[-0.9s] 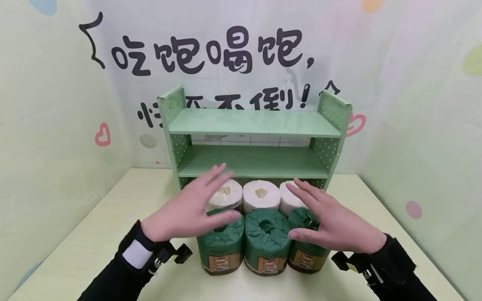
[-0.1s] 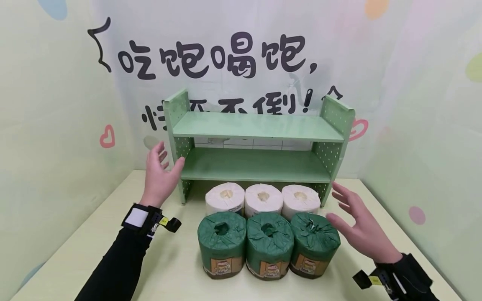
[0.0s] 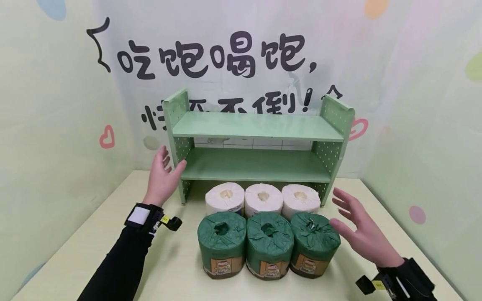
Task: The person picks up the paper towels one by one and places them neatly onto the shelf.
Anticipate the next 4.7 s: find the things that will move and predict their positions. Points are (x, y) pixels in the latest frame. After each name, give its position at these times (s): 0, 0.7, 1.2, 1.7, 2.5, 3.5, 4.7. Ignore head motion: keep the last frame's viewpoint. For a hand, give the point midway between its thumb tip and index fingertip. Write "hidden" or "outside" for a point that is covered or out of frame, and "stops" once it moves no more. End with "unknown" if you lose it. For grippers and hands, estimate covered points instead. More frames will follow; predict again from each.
green-wrapped paper roll: (313, 245) (313, 245) (314, 243) (314, 243) (322, 239) hidden (307, 176)
left hand: (168, 152) (177, 166) (177, 167) stops
right hand: (324, 204) (313, 230) (309, 238) (309, 238) (321, 231) unknown

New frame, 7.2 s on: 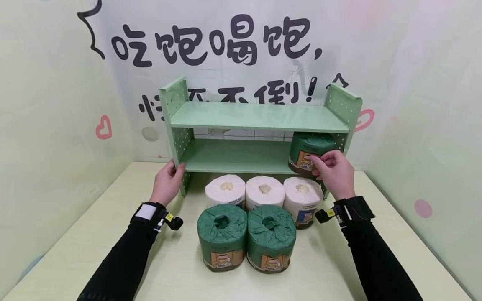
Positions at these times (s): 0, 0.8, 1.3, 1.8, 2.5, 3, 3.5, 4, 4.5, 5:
right hand: (309, 159) (308, 156) (307, 157) (306, 157) (297, 186) (282, 218) (270, 232) stops

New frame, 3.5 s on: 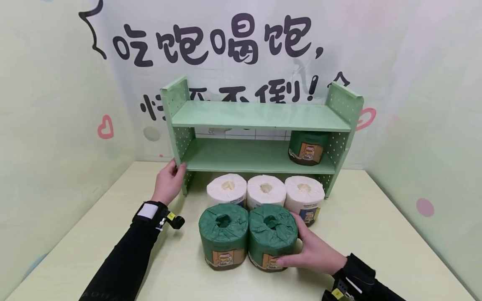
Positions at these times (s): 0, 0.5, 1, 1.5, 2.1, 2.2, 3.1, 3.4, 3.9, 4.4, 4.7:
green-wrapped paper roll: (273, 237) (273, 238) (273, 238) (275, 240) (278, 238) (278, 238) (281, 235) (284, 225) (284, 208) (283, 185) (282, 170)
right hand: (271, 231) (270, 233) (270, 232) (272, 233) (276, 230) (276, 230) (280, 224) (282, 216) (283, 200) (282, 176) (283, 163)

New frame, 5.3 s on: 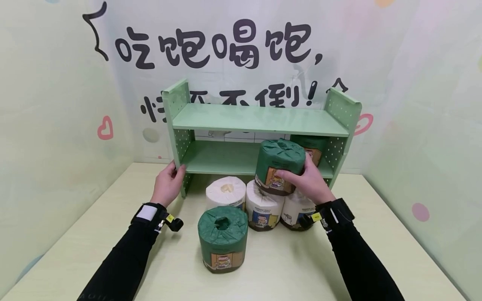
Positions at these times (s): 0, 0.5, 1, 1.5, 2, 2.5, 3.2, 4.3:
green-wrapped paper roll: (279, 167) (276, 163) (275, 159) (274, 158) (268, 153) (265, 151) stops
right hand: (278, 159) (279, 158) (279, 157) (276, 168) (268, 165) (263, 165) (262, 166) (231, 221)

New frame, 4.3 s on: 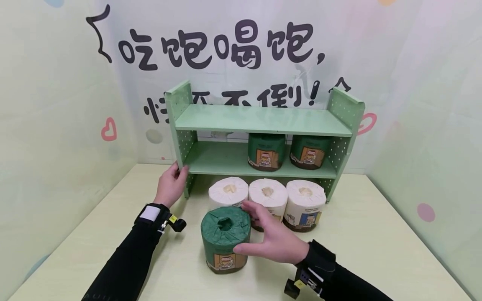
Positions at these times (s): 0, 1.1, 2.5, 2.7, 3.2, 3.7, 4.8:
green-wrapped paper roll: (226, 240) (226, 244) (228, 234) (230, 224) (230, 195) (227, 170) (222, 157)
right hand: (234, 221) (227, 235) (229, 223) (231, 212) (230, 182) (227, 160) (226, 151)

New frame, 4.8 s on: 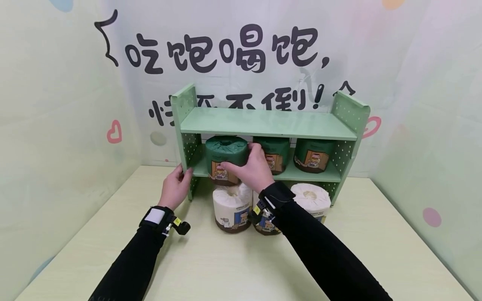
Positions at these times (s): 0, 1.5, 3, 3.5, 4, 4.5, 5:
green-wrapped paper roll: (227, 160) (220, 152) stops
left hand: (186, 168) (185, 167) (203, 166) (212, 181) (220, 196) (221, 198) (221, 201)
right hand: (231, 154) (218, 161) (308, 154) (350, 149) (332, 169) stops

